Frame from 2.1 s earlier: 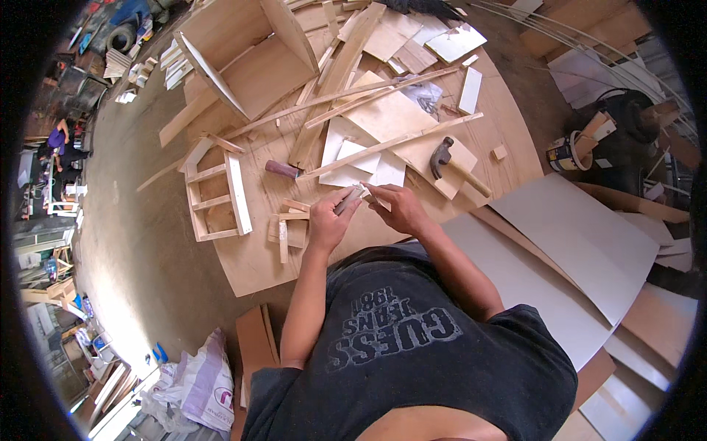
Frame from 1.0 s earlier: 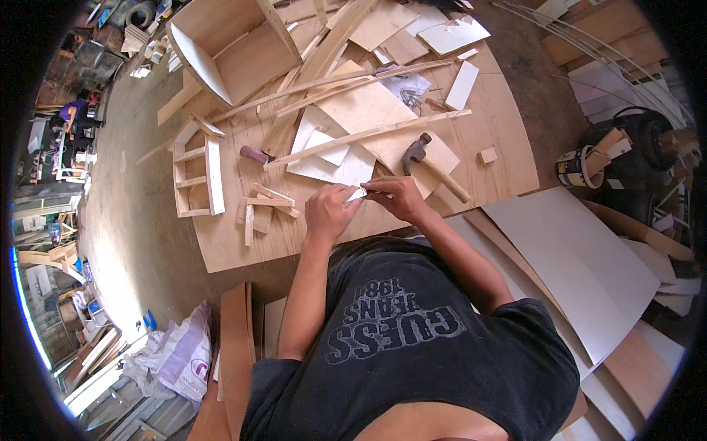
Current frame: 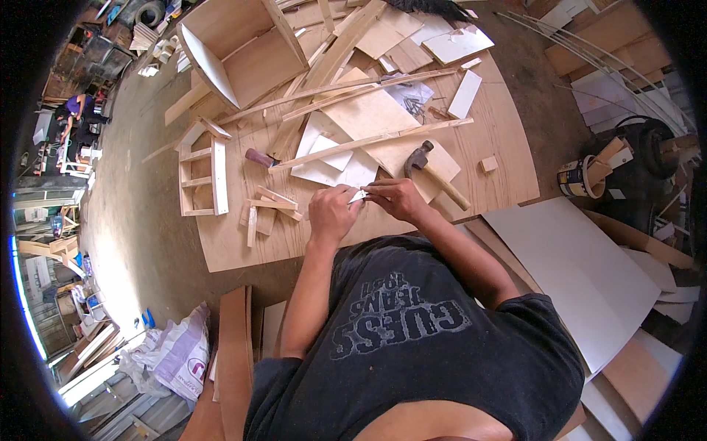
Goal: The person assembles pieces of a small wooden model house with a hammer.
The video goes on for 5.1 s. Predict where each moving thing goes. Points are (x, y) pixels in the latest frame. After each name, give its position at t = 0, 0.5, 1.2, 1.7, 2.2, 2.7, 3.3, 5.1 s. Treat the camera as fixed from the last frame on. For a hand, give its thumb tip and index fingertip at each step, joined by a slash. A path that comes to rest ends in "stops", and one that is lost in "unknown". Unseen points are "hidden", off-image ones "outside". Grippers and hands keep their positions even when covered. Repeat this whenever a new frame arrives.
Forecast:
claw hammer with wooden handle: (432, 172) (429, 170) (387, 195) (375, 201) (377, 208) (379, 212) (380, 217) (387, 193)
L-shaped pair of wooden strips with white face: (359, 196) (353, 198) (355, 199) (361, 205) (363, 206) (365, 206) (365, 206) (341, 190)
left hand: (360, 203)/(356, 192) (353, 204)/(351, 194) (355, 204)/(352, 194) (359, 210)/(360, 203) (361, 210)/(361, 204) (363, 211)/(361, 204) (362, 211)/(360, 205) (343, 195)/(341, 185)
right hand: (370, 198)/(365, 190) (419, 179)/(424, 163) (385, 206)/(394, 209) (373, 214)/(387, 213) (376, 222)/(387, 220) (375, 227)/(388, 226) (376, 230)/(388, 230) (379, 204)/(387, 206)

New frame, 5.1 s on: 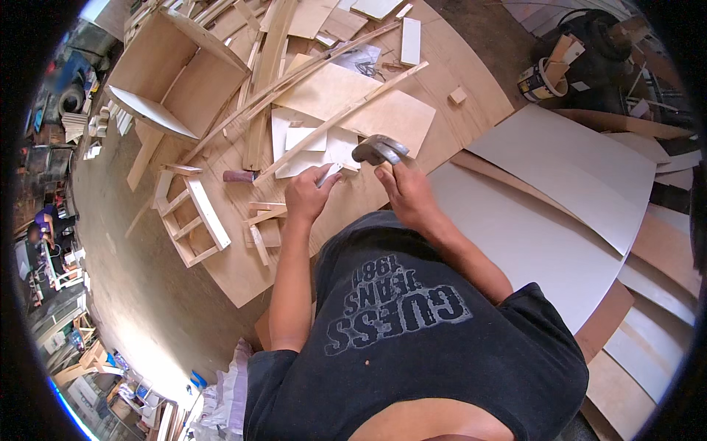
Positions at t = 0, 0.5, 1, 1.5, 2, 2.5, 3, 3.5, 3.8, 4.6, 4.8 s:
claw hammer with wooden handle: (384, 155) (383, 169) (394, 176) (394, 167) (392, 155) (390, 151) (386, 150) (391, 149) (392, 150) (394, 155) (414, 154)
L-shaped pair of wooden strips with white face: (333, 172) (353, 174) (361, 179) (361, 166) (365, 157) (363, 158) (360, 161) (364, 158) (365, 161) (358, 160) (347, 160)
left hand: (337, 176)/(330, 167) (359, 178)/(353, 168) (364, 185)/(359, 174) (367, 169)/(362, 158) (369, 161)/(364, 153) (367, 162)/(361, 153) (365, 165)/(360, 156) (365, 163)/(361, 155) (366, 165)/(361, 157) (360, 164)/(355, 155) (351, 162)/(347, 151)
right hand: (379, 169)/(386, 168) (381, 183)/(392, 176) (388, 190)/(397, 182) (390, 182)/(398, 178) (387, 169)/(398, 167) (386, 165)/(397, 164) (385, 162)/(399, 164) (387, 163)/(399, 165) (385, 164)/(398, 165) (389, 168)/(397, 169) (402, 168)/(403, 173)

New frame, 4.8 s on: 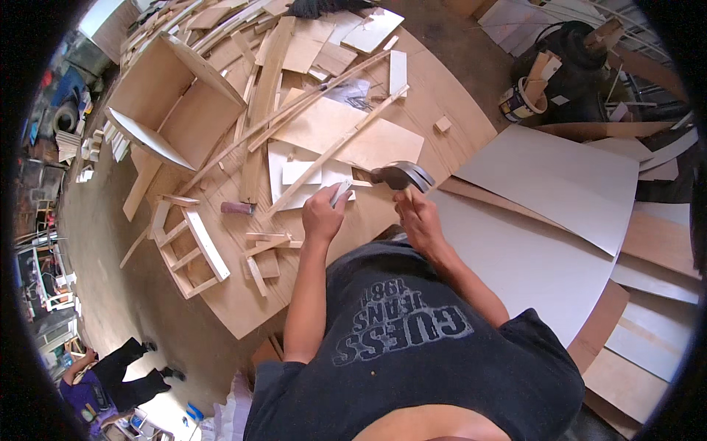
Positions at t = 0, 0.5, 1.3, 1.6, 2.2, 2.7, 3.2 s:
claw hammer with wooden handle: (405, 183) (429, 160) (419, 122) (425, 122) stops
L-shaped pair of wooden strips with white face: (342, 192) (327, 170) (368, 133) (351, 156) (301, 195) (300, 189) (316, 174)
L-shaped pair of plain wooden strips: (250, 257) (250, 257) (250, 257) (250, 257) (250, 257) (251, 255) (265, 214)
left hand: (347, 194)/(342, 183) (324, 179)/(323, 165) (362, 142)/(362, 131) (345, 162)/(347, 154) (296, 230)/(294, 219) (281, 249)/(275, 238) (285, 228)/(291, 219)
right hand: (395, 197)/(396, 202) (420, 169)/(423, 173) (420, 134)/(421, 120) (403, 118)/(394, 115) (337, 193)/(332, 183) (328, 190)/(329, 180) (345, 179)/(345, 170)

